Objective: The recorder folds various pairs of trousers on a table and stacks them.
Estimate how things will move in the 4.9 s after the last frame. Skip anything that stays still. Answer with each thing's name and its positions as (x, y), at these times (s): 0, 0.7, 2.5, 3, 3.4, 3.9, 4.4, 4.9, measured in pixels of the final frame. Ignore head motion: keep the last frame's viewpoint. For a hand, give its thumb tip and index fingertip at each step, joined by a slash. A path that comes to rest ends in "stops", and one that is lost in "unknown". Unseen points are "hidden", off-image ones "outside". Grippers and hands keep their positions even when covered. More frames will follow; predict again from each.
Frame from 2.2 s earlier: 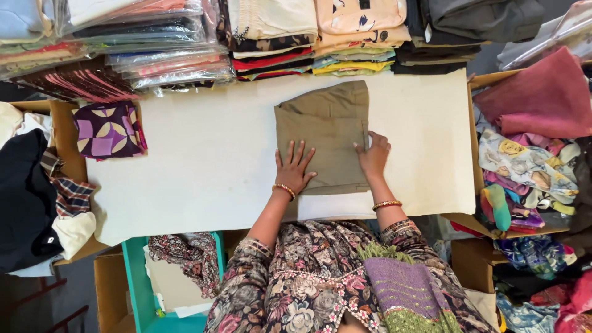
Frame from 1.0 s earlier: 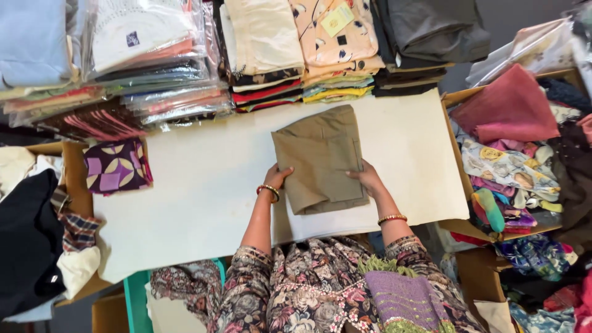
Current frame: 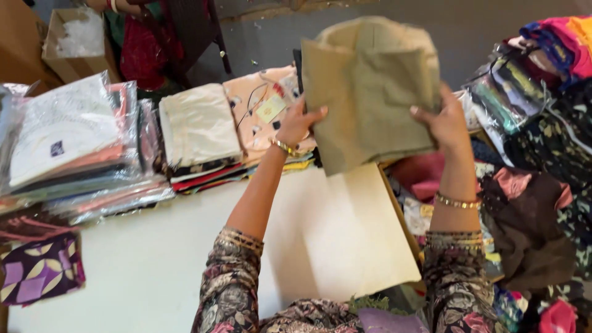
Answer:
khaki trousers: (372, 94) (351, 88) (327, 86) stops
black trousers: outside outside outside outside outside outside (126, 289) (172, 262)
left hand: (325, 109)/(324, 94) (318, 97)/(301, 70) (227, 260)/(210, 236) outside outside outside (190, 309)/(191, 283) (137, 304)/(119, 298)
right hand: (410, 112)/(422, 80) (384, 100)/(396, 79) unknown

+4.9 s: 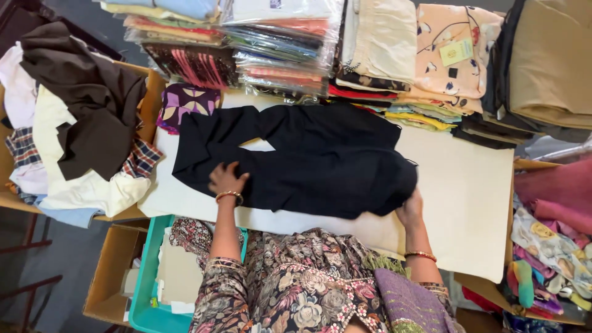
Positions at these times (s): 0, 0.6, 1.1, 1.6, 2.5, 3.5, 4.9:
black trousers: (301, 159) (328, 160) (326, 160) (336, 165) (329, 155) (329, 163) (329, 155)
left hand: (248, 176)/(235, 163) (220, 165)/(188, 163) (237, 156)/(202, 141) (229, 153)/(219, 152) (227, 140)/(225, 135) (307, 177)/(310, 166) (410, 155)/(414, 154)
right hand: (410, 180)/(400, 172) (471, 203)/(484, 195) (409, 225)/(415, 211) (443, 210)/(443, 215) (460, 171)/(465, 168) (410, 210)/(420, 197) (413, 200)/(418, 187)

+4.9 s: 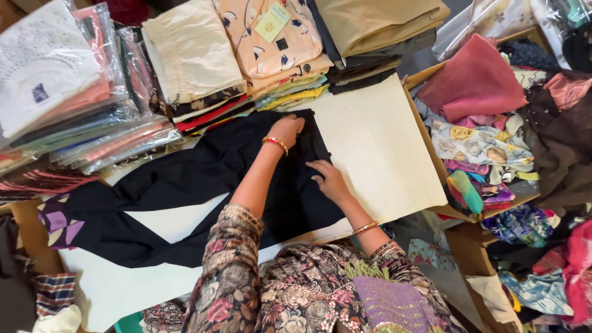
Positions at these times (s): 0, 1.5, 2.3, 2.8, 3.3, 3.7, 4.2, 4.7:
black trousers: (227, 180) (219, 193) (293, 173) (306, 172) (298, 166) (302, 163) (305, 165) (300, 169)
left hand: (295, 133)/(298, 130) (300, 171)/(294, 160) (177, 201)/(179, 197) (150, 172)/(152, 169) (167, 236)/(159, 231) (163, 199)/(176, 208) (184, 224)/(175, 232) (172, 229)/(161, 235)
right hand: (312, 177)/(308, 164) (307, 167)/(310, 155) (405, 135)/(414, 129) (434, 130)/(446, 124) (427, 126)/(439, 123) (435, 121)/(448, 113) (431, 121)/(444, 116) (424, 126)/(437, 121)

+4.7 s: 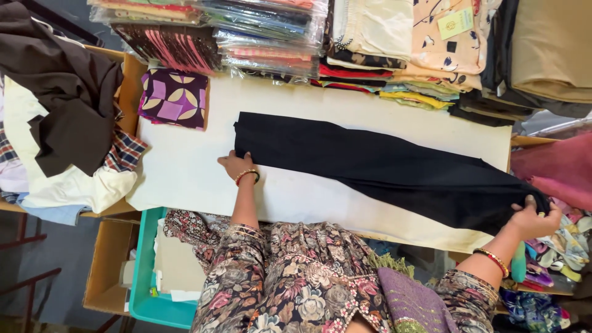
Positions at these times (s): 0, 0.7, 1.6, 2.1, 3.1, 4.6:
black trousers: (388, 168) (398, 173) (352, 162) (349, 165) (350, 168) (369, 167)
left hand: (247, 153)/(234, 153) (218, 126)/(216, 132) (204, 154)/(202, 162) (199, 158)/(194, 154) (290, 173)/(286, 152) (333, 191)/(328, 178)
right hand: (529, 197)/(546, 199) (562, 193)/(583, 194) (455, 219)/(463, 211) (469, 205)/(484, 204) (380, 196)/(395, 174) (343, 170)/(342, 170)

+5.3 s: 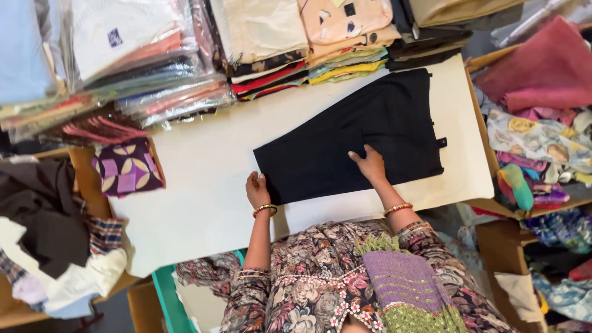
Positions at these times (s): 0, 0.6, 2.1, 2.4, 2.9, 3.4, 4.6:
black trousers: (356, 141) (336, 156) (320, 166) (311, 167) (312, 160) (311, 158) (338, 138)
left hand: (262, 174)/(255, 170) (254, 185)/(252, 182) (327, 121)/(330, 110) (341, 139)/(338, 116) (227, 197)/(214, 195) (242, 190)/(219, 186) (342, 169)/(337, 152)
right hand: (350, 152)/(365, 144) (345, 164)/(353, 144) (366, 101)/(369, 85) (364, 100)/(367, 82) (317, 169)/(322, 146) (336, 157)/(340, 138) (351, 153)/(358, 141)

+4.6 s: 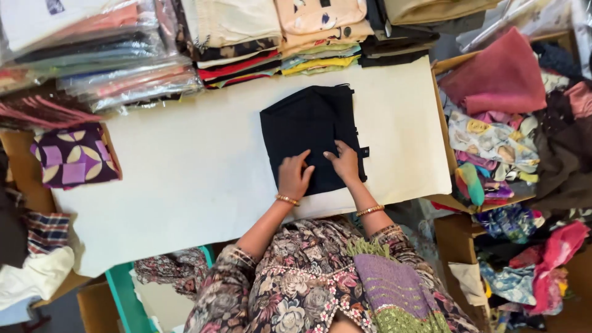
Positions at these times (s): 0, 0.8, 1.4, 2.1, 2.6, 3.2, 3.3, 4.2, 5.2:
black trousers: (312, 137) (310, 137) (315, 144) (339, 147) (342, 146) (339, 144) (340, 143) (364, 140) outside
left hand: (315, 169)/(310, 152) (316, 167)/(312, 147) (331, 98)/(331, 89) (313, 104)/(305, 103) (334, 97)/(322, 90) (340, 98)/(337, 73) (333, 99)/(328, 71) (336, 115)/(334, 97) (394, 42)/(401, 33)
right hand: (324, 153)/(332, 141) (329, 166)/(335, 148) (339, 175)/(365, 156) (379, 156)/(404, 140) (379, 151)/(393, 149) (377, 154)/(382, 154) (377, 153)/(383, 154) (387, 160)/(395, 150) outside

